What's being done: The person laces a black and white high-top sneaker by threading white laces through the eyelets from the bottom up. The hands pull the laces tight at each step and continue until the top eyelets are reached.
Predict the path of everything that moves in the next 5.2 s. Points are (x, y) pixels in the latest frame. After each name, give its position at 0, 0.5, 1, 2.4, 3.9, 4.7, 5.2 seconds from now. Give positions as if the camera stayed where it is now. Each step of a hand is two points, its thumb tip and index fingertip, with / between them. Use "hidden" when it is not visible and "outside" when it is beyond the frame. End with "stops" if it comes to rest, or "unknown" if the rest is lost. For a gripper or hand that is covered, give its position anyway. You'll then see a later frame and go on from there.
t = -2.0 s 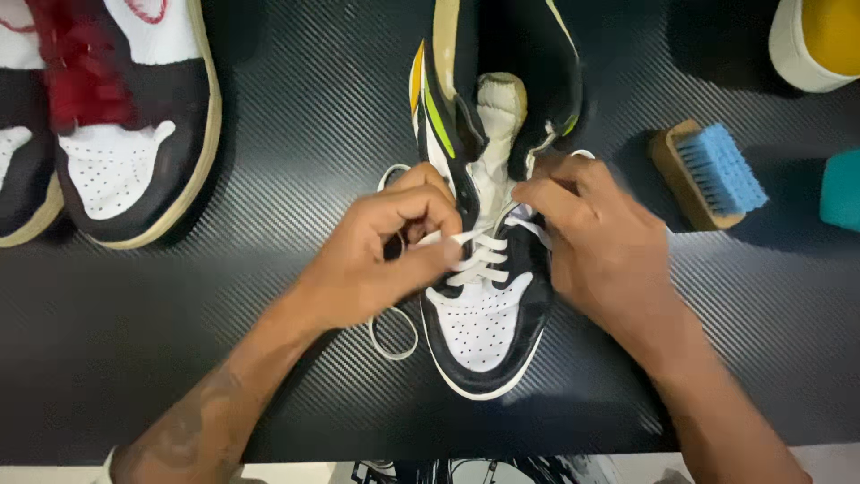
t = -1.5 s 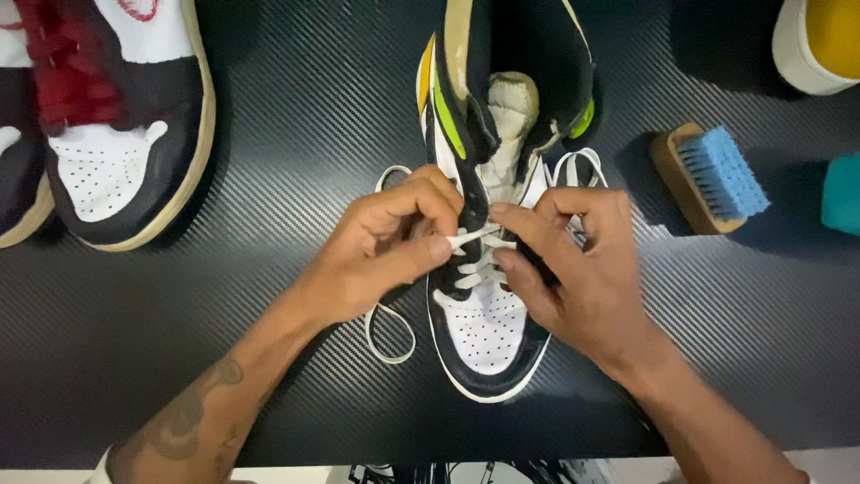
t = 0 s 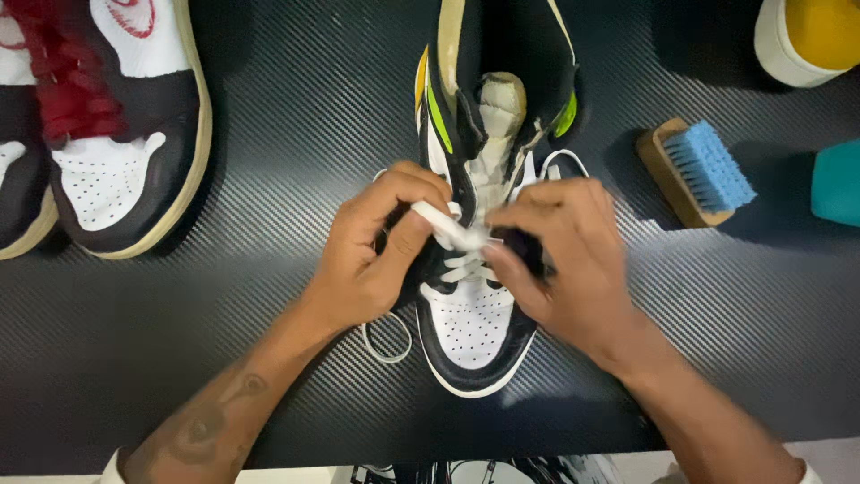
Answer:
white flat shoelace: (462, 239) (451, 230) (480, 241) (473, 241) (464, 232) (462, 236) (452, 229)
left hand: (426, 212)/(450, 210) (385, 197)/(419, 159) (478, 240)/(467, 235) (466, 226)/(451, 217) (444, 215)/(438, 205) (451, 230)/(447, 182) (389, 195)/(391, 203)
right hand: (482, 249)/(492, 218) (481, 250)/(509, 210) (490, 254)/(515, 196) (535, 204)/(505, 188) (532, 206)/(504, 188) (549, 214)/(504, 186) (550, 215)/(507, 187)

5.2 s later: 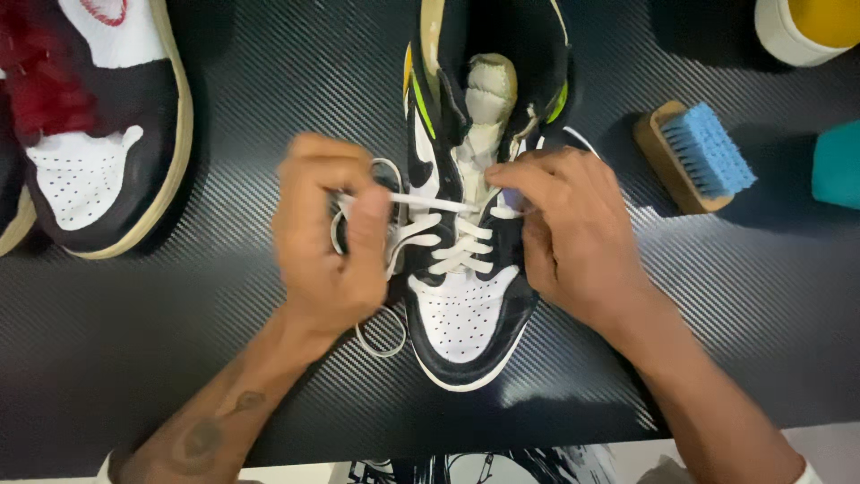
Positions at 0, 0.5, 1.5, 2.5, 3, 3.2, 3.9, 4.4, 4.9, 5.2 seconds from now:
white flat shoelace: (438, 222) (465, 236) (449, 227) (463, 231) (455, 225) (460, 224) (459, 222) (437, 214) (460, 220) (464, 232)
left hand: (370, 188)/(375, 196) (460, 224)/(444, 224) (418, 206)/(422, 197) (457, 221)/(443, 217) (447, 226)/(439, 196) (469, 224)/(442, 206) (450, 222)/(434, 192) (384, 176)/(395, 185) (469, 219)/(443, 210) (456, 224)/(446, 230)
right hand: (542, 205)/(497, 177) (537, 206)/(493, 176) (524, 205)/(492, 175) (527, 206)/(494, 172) (524, 202)/(491, 174) stops

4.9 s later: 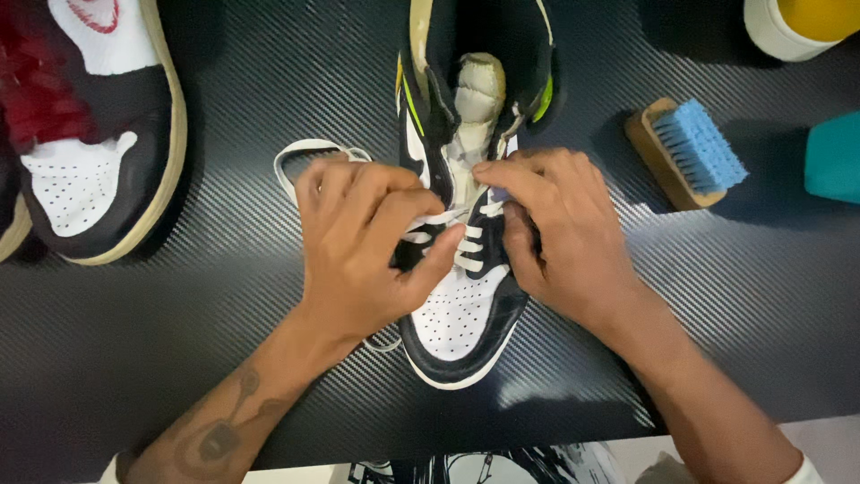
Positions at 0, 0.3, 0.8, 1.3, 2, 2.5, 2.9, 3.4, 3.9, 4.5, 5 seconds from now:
white flat shoelace: (451, 221) (458, 232) (455, 227) (442, 216) (447, 232) (444, 219) (446, 224) (444, 222) (443, 221) (425, 228) (423, 241)
left hand: (460, 219)/(435, 211) (448, 224)/(438, 230) (451, 216)/(430, 217) (435, 216)/(425, 203) (478, 256)/(446, 214) (457, 217)/(439, 216) (439, 215)/(443, 209) (436, 215)/(440, 209) (428, 215)/(436, 212) (363, 177)/(382, 184) (358, 172)/(335, 109)
right hand: (515, 207)/(483, 171) (512, 205)/(483, 173) (520, 219)/(482, 172) (517, 207)/(486, 173) (515, 214)/(485, 171) (510, 210)/(485, 172) (500, 210)/(487, 173) (496, 212)/(491, 176) (496, 204)/(490, 178) (495, 207)/(498, 174) (481, 228)/(485, 178)

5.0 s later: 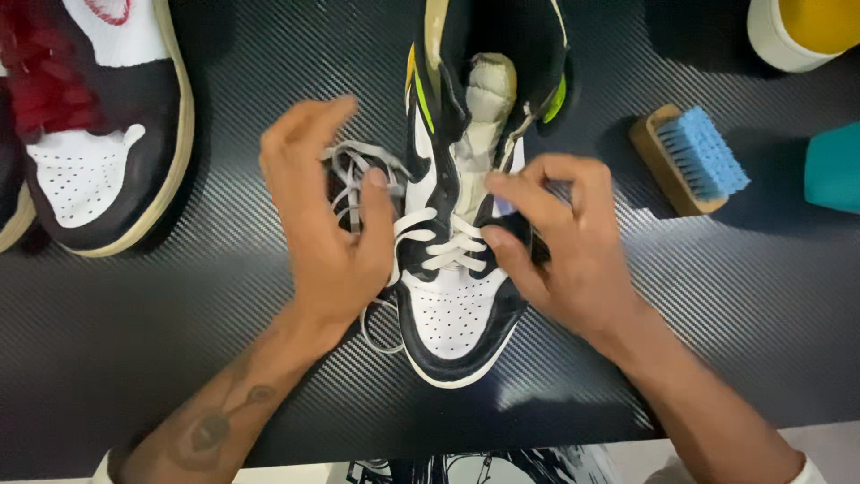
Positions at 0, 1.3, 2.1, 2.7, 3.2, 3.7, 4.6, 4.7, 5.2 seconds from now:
white flat shoelace: (433, 239) (455, 239) (456, 232) stops
left hand: (372, 169)/(350, 106) (396, 176)/(441, 184) (407, 179)/(448, 157) (400, 173)/(429, 176) (418, 176)/(426, 184) (408, 175)/(433, 176) (421, 179)/(433, 177) stops
right hand: (490, 228)/(496, 178) (481, 242)/(487, 216) (494, 225)/(484, 218) (469, 236)/(483, 211) (529, 213)/(524, 198) (493, 217)/(492, 198) (475, 220)/(488, 211) (491, 211)/(493, 215) (468, 221)/(479, 220)

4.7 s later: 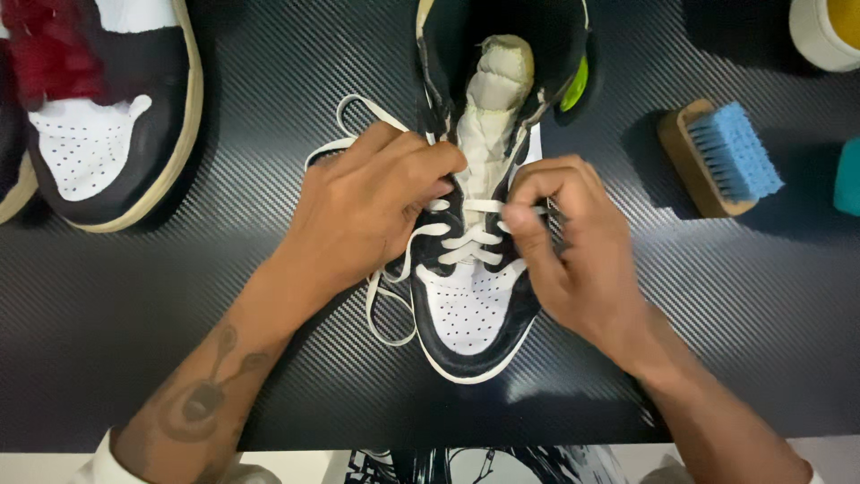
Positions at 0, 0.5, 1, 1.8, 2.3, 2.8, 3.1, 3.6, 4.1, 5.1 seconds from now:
right hand: (514, 203)/(515, 208) (488, 213)/(499, 212) (524, 202)/(523, 182) (507, 221)/(524, 187) (570, 210)/(583, 226) (502, 214)/(514, 211) (556, 222)/(561, 227) (508, 209)/(519, 218) (494, 216)/(505, 198) (510, 214)/(517, 205)

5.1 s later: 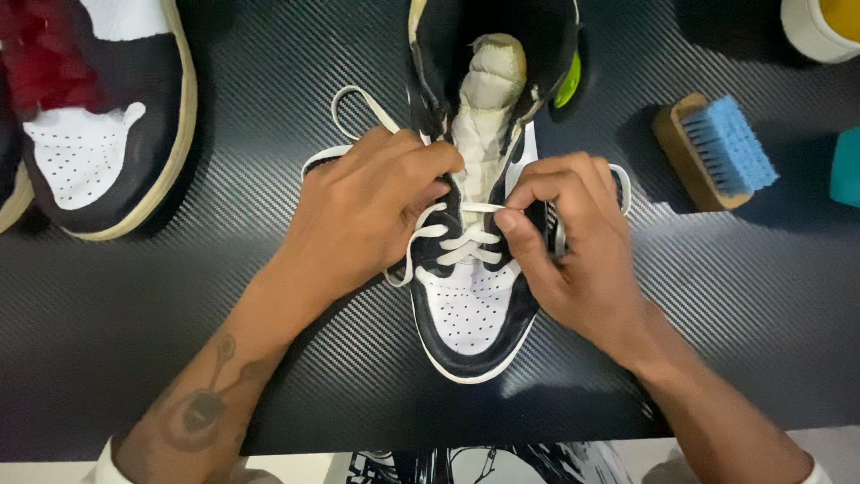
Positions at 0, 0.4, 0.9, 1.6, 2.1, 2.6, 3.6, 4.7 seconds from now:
right hand: (507, 212)/(514, 203) (511, 212)/(520, 179) (553, 222)/(559, 233) (555, 203)/(556, 212) (568, 216)/(555, 238) (517, 209)/(517, 207) (516, 209)/(516, 207) (506, 210)/(511, 202)

